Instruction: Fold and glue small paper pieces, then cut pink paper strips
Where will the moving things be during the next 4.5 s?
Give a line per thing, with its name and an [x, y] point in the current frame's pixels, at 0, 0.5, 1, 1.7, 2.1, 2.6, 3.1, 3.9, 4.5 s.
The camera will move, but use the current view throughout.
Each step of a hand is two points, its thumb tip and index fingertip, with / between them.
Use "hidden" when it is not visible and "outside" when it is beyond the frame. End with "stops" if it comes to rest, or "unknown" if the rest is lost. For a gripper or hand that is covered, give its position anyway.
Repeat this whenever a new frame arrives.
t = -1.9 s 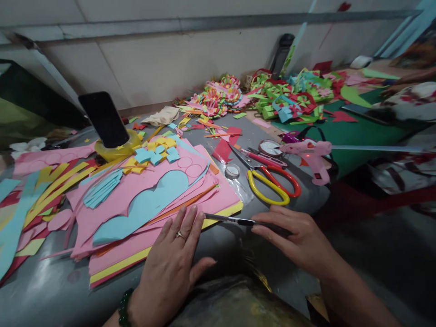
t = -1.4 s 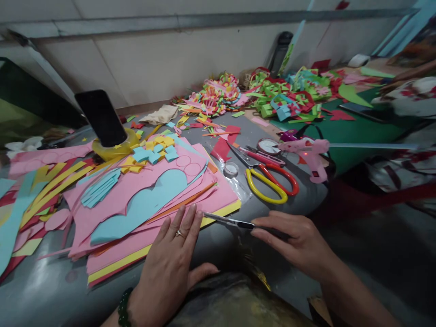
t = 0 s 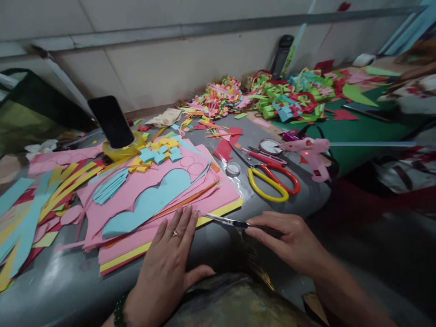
long narrow pink paper strip: [136, 233] [145, 230] stops
left hand: [209, 262]/[199, 214] [222, 260]/[205, 211] [215, 256]/[199, 211] [217, 257]/[203, 210] [216, 262]/[198, 211] [213, 261]/[196, 212] [212, 260]/[197, 212] [209, 257]/[202, 214] [211, 262]/[198, 212]
right hand: [252, 228]/[247, 229] [254, 224]/[250, 225] [249, 222]/[246, 221] [251, 225]/[247, 225] [251, 224]/[248, 225] [252, 222]/[249, 221] [250, 222]/[248, 222] [245, 225]/[242, 225] [242, 225]/[240, 226]

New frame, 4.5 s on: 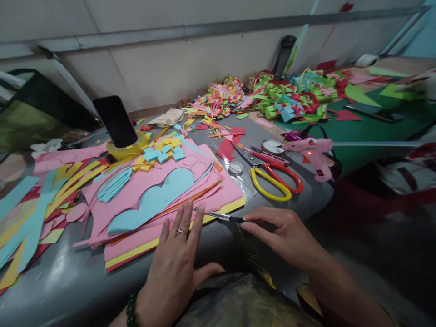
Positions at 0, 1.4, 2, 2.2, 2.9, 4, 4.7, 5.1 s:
long narrow pink paper strip: [151, 227] [150, 227] [159, 224] [159, 224] [161, 223] [162, 221] [161, 222] [164, 224]
left hand: [214, 260]/[202, 211] [212, 264]/[202, 213] [230, 254]/[204, 206] [220, 255]/[201, 209] [221, 257]/[204, 207] [212, 261]/[200, 211] [208, 260]/[191, 211] [218, 251]/[199, 210]
right hand: [245, 224]/[243, 225] [246, 227]/[243, 226] [246, 217]/[244, 216] [246, 216]/[243, 216] [248, 216]/[246, 216] [242, 220]/[240, 220] [241, 221]/[239, 222] [242, 218]/[240, 218]

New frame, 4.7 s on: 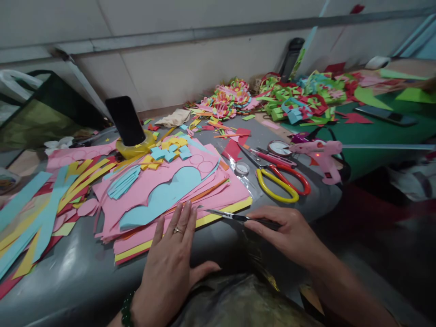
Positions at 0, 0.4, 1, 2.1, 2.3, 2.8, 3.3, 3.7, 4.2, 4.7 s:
long narrow pink paper strip: [169, 219] [172, 221] [174, 222] [174, 221] [175, 222] [178, 219] stops
left hand: [214, 258]/[198, 209] [225, 250]/[205, 208] [220, 251]/[205, 209] [212, 256]/[200, 212] [212, 256]/[200, 212] [222, 248]/[206, 206] [214, 253]/[201, 209] [219, 254]/[206, 208] [217, 255]/[206, 208] [210, 259]/[196, 212]

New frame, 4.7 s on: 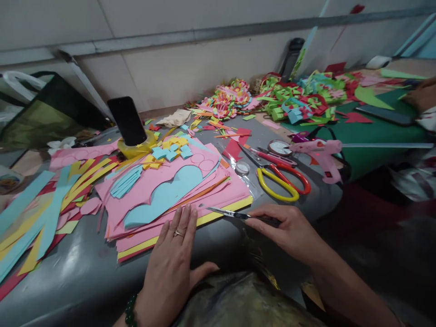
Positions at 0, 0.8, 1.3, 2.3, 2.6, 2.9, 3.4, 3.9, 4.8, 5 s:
left hand: [210, 257]/[197, 211] [216, 257]/[201, 211] [212, 255]/[198, 211] [218, 248]/[202, 210] [210, 253]/[197, 213] [210, 251]/[199, 212] [217, 252]/[203, 209] [223, 252]/[208, 208] [216, 255]/[203, 208] [210, 255]/[199, 212]

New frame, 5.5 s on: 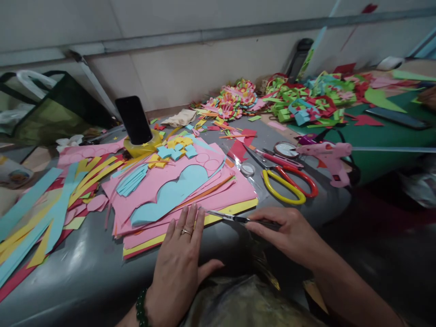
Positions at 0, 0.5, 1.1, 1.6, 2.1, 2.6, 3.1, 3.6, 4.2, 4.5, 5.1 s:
long narrow pink paper strip: [189, 216] [189, 216] [193, 214] [193, 214] [193, 215] [194, 215] [194, 215] [199, 212] stops
left hand: [213, 253]/[204, 211] [211, 256]/[199, 213] [217, 250]/[206, 210] [221, 253]/[207, 209] [220, 255]/[204, 208] [216, 251]/[203, 208] [217, 251]/[203, 208] [233, 246]/[208, 205] [220, 252]/[208, 209] stops
right hand: [247, 223]/[245, 225] [246, 221]/[244, 223] [251, 220]/[248, 222] [249, 221]/[247, 223] [246, 223]/[245, 225] [245, 222]/[244, 224] [246, 224]/[245, 226] [248, 217]/[247, 218] [248, 219]/[244, 214] [251, 221]/[247, 218] [250, 223]/[245, 221]

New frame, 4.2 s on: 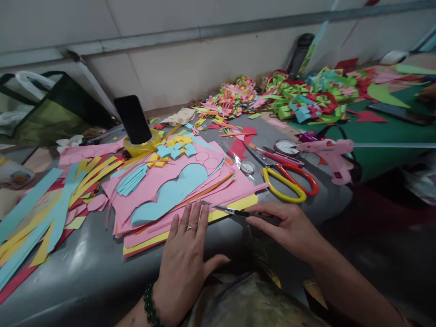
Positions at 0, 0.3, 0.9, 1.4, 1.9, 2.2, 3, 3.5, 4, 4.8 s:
black-handled craft knife: [242, 213] [245, 215] [245, 218] [237, 216] [235, 218] [233, 218] [229, 221] [228, 221] [223, 223] [222, 222]
left hand: [220, 251]/[208, 207] [218, 250]/[207, 207] [219, 250]/[208, 208] [214, 253]/[201, 211] [213, 253]/[201, 210] [210, 257]/[196, 212] [207, 256]/[193, 213] [203, 258]/[189, 215] [202, 257]/[188, 215] [196, 258]/[179, 218]
right hand: [248, 217]/[244, 212] [252, 219]/[247, 216] [250, 222]/[245, 220] [246, 221]/[241, 218] [243, 224]/[239, 221] [240, 224]/[236, 221] [235, 228]/[232, 224] [235, 227]/[231, 224] [231, 229]/[227, 227] [229, 227]/[226, 224]

